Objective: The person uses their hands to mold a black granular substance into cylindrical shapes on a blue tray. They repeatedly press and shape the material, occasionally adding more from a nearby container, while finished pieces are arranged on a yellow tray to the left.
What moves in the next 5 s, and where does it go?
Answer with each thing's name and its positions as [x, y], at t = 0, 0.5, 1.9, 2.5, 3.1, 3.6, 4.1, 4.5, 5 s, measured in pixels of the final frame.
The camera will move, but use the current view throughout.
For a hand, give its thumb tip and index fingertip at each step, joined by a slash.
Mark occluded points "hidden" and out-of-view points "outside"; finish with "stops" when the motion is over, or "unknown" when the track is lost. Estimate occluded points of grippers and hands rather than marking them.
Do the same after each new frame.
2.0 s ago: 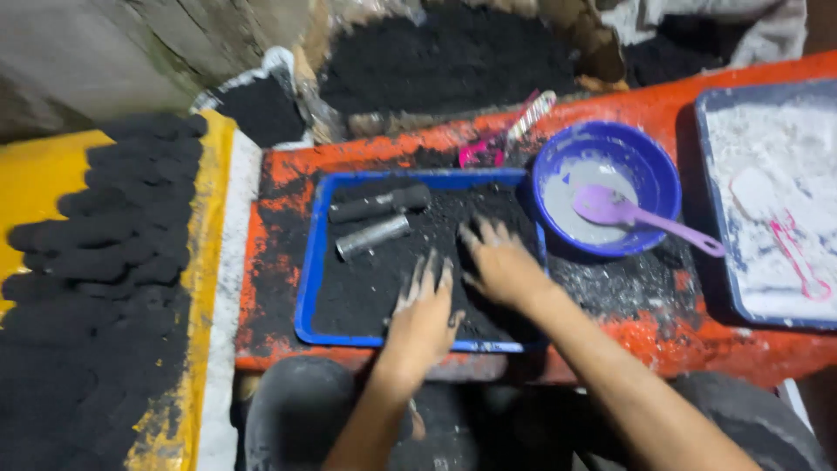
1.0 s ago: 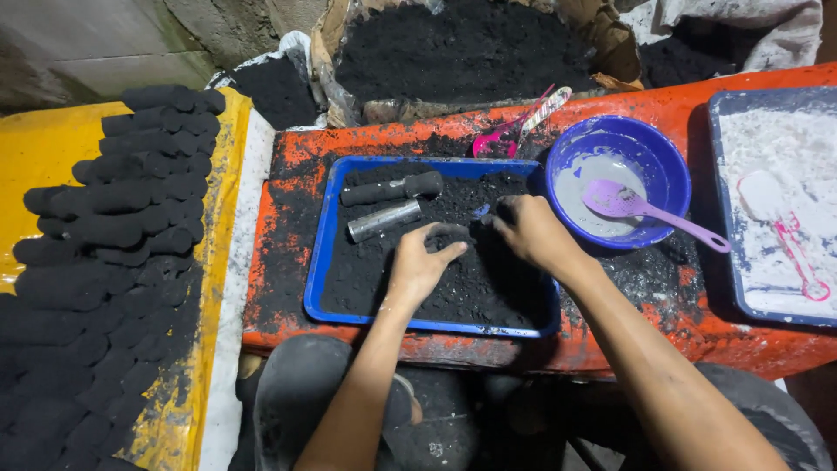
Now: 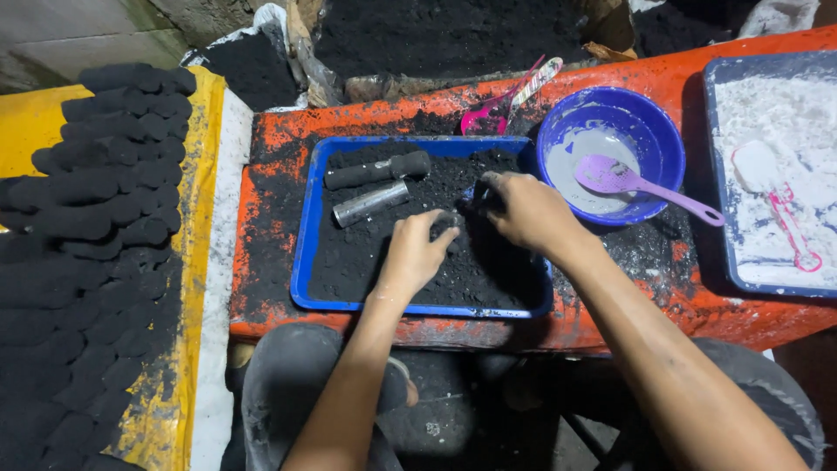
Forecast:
black granular mixture: [468, 242] [444, 243] [424, 235] [422, 237] [477, 220] [478, 223] [478, 223] [465, 224] [475, 225]
left hand: [449, 226]/[445, 217] [437, 226]/[423, 208] [398, 225]/[389, 202] [398, 255]/[387, 206] [490, 270]/[497, 224] [449, 225]/[463, 181] [466, 236]/[479, 217] [458, 220]/[451, 199] [461, 264]/[460, 214]
right hand: [486, 211]/[491, 193] [457, 261]/[450, 216] [463, 265]/[441, 243] [450, 274]/[446, 260] [501, 228]/[495, 213] [522, 252]/[501, 218] [497, 228]/[493, 203] [493, 216]/[472, 200] [498, 225]/[499, 218]

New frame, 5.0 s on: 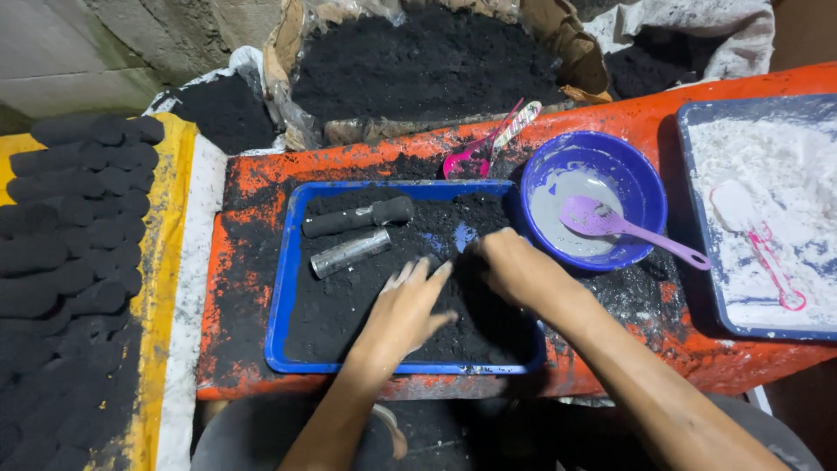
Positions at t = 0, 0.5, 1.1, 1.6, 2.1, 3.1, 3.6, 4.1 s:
left hand: [450, 319]/[447, 266] [444, 298]/[444, 268] [464, 305]/[464, 269] [454, 278]/[448, 264] [471, 325]/[455, 258] [446, 283]/[444, 255] [453, 297]/[455, 257] [439, 292]/[439, 252]
right hand: [487, 277]/[487, 269] [497, 268]/[486, 253] [484, 264]/[475, 250] [474, 272]/[475, 256] [486, 295]/[473, 255] [491, 277]/[484, 250] [476, 283]/[478, 269] [485, 277]/[480, 259]

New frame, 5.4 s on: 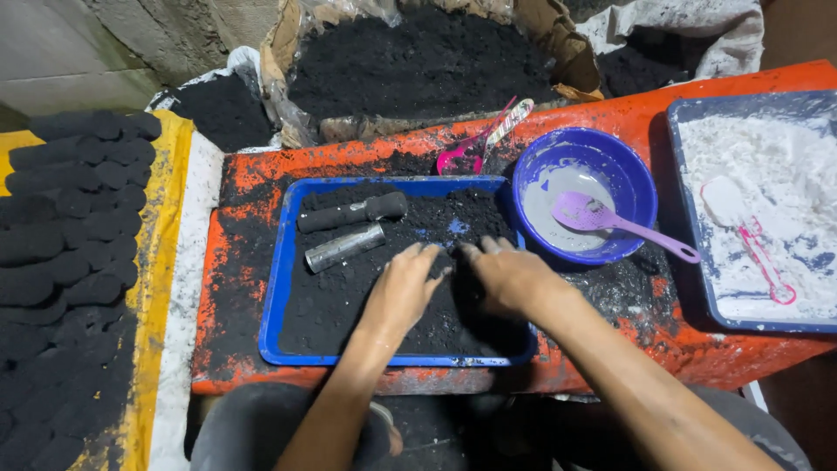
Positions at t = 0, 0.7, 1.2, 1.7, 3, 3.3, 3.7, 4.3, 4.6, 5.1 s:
black granular mixture: [455, 277] [460, 272] [450, 274] [455, 269] [443, 274] [459, 277] [472, 272] [463, 275] [462, 269] [460, 267]
left hand: [437, 283]/[439, 249] [468, 313]/[446, 257] [427, 281]/[433, 249] [432, 258]/[426, 235] [439, 309]/[425, 254] [469, 316]/[462, 248] [463, 253]/[460, 260] [443, 272]/[438, 253] [444, 280]/[436, 241] [445, 272]/[433, 232]
right hand: [487, 304]/[469, 249] [472, 266]/[479, 254] [478, 278]/[477, 266] [479, 256]/[468, 234] [456, 264]/[462, 255] [463, 259]/[467, 255] [461, 222]/[462, 206] [469, 240]/[469, 220] [476, 239]/[482, 232] [470, 248]/[472, 224]

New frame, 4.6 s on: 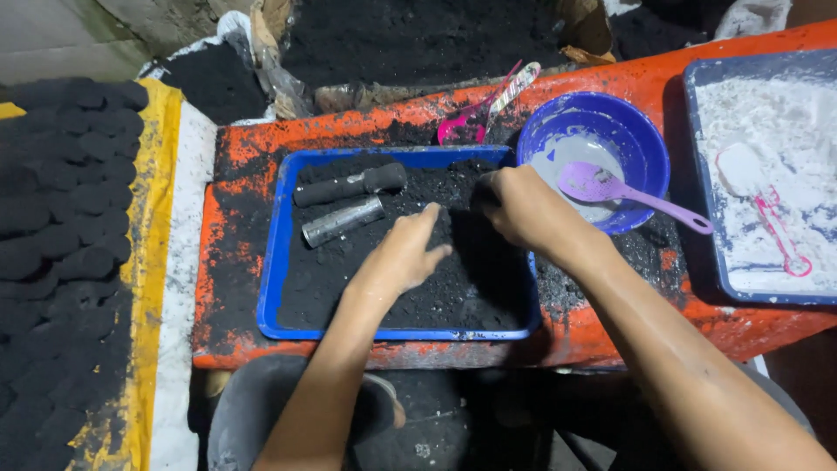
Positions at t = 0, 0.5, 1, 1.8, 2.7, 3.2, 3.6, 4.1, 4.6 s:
black granular mixture: [463, 241] [461, 239] [465, 240] [476, 234] [437, 228] [456, 245] [474, 244] [481, 249] [484, 243]
left hand: [445, 252]/[437, 213] [446, 243]/[433, 203] [441, 245]/[429, 226] [453, 229]/[469, 196] [435, 256]/[437, 228] [440, 250]/[433, 236] [445, 259]/[440, 239] [459, 272]/[460, 242] [459, 236]/[473, 196]
right hand: [478, 209]/[484, 202] [472, 219]/[474, 194] [480, 214]/[483, 192] [503, 205]/[504, 183] [446, 181]/[437, 180] [468, 235]/[466, 221] [507, 242]/[513, 232] [506, 245]/[502, 228] [509, 231]/[505, 216]

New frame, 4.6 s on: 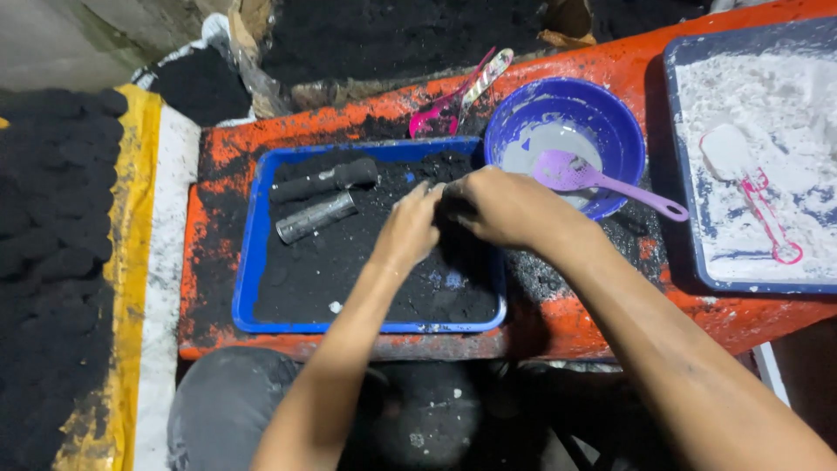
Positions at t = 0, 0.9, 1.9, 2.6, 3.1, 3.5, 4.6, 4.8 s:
black granular mixture: [447, 235] [426, 238] [421, 238] [426, 239] [416, 240] [418, 238] [389, 247] [394, 242]
left hand: [429, 229]/[443, 188] [409, 257]/[403, 228] [440, 292]/[403, 199] [419, 268]/[416, 213] [396, 249]/[396, 227] [391, 253]/[389, 228] [385, 279]/[378, 233] [378, 255]/[372, 220]
right hand: [461, 224]/[460, 208] [465, 228]/[458, 210] [442, 235]/[450, 227] [453, 243]/[446, 230] [434, 227]/[443, 226] [436, 216]/[443, 212] [399, 277]/[390, 225] [418, 241]/[403, 217]

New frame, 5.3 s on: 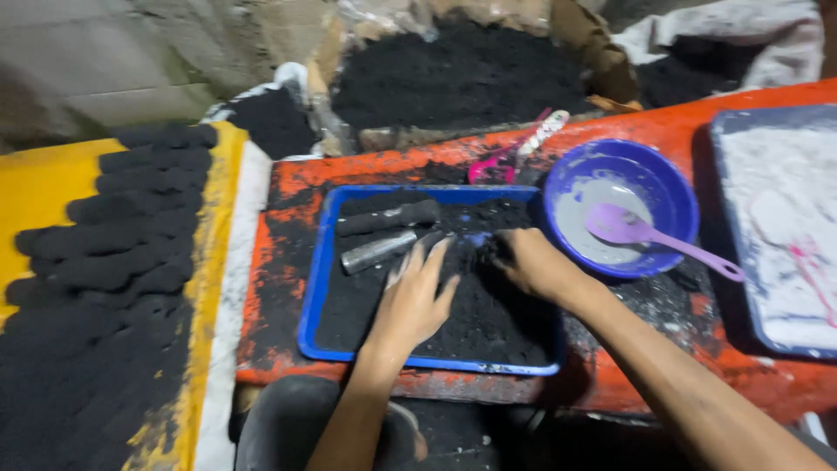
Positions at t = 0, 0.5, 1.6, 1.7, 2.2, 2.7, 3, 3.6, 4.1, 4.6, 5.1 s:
black granular mixture: [473, 277] [493, 294] [504, 277] [493, 279] [489, 285] [468, 286] [452, 282] [490, 274] [491, 279] [451, 286] [443, 286]
left hand: [459, 278]/[449, 238] [531, 257]/[524, 210] [486, 272]/[485, 239] [465, 289]/[470, 259] [466, 314]/[461, 284] [456, 282]/[445, 277] [446, 272]/[429, 266] [501, 302]/[482, 248] [481, 297]/[477, 250] [400, 348]/[393, 321] [407, 323]/[398, 316]
right hand: [497, 269]/[494, 252] [518, 326]/[507, 300] [542, 274]/[534, 255] [539, 272]/[535, 256] [542, 277]/[536, 261] [496, 341]/[466, 258] [470, 294]/[460, 272] [493, 250]/[495, 215] [498, 242]/[500, 231] [498, 276]/[486, 236] [484, 261]/[476, 226]

